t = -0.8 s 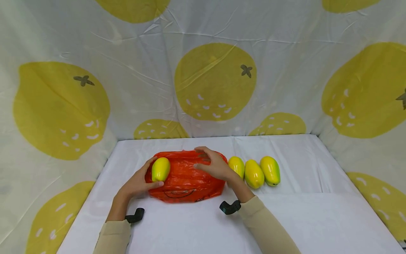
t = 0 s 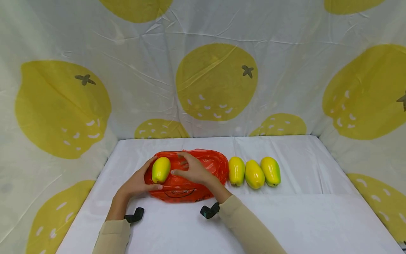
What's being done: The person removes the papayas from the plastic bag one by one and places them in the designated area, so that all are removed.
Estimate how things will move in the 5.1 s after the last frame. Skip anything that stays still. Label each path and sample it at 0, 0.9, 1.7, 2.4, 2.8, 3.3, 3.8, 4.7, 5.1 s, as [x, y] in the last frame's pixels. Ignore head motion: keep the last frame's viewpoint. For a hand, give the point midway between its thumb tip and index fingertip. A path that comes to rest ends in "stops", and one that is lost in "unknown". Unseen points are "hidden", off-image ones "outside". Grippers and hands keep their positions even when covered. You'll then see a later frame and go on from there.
yellow-green papaya: [161, 170] [161, 170] [164, 169] [179, 169] [188, 165] [205, 160] [223, 160] [250, 155] [264, 155]
right hand: [169, 163] [158, 169] [158, 168] [173, 167] [185, 166] [202, 161] [221, 161] [249, 156] [263, 156]

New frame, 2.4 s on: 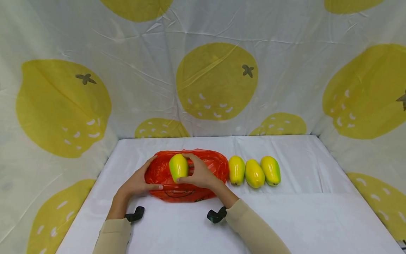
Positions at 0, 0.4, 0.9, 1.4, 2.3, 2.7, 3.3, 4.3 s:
yellow-green papaya: [179, 168] [189, 164] [205, 160] [223, 159] [250, 154] [264, 154] [278, 158] [291, 167]
right hand: [174, 167] [185, 165] [203, 161] [221, 160] [249, 156] [263, 155] [277, 159] [291, 167]

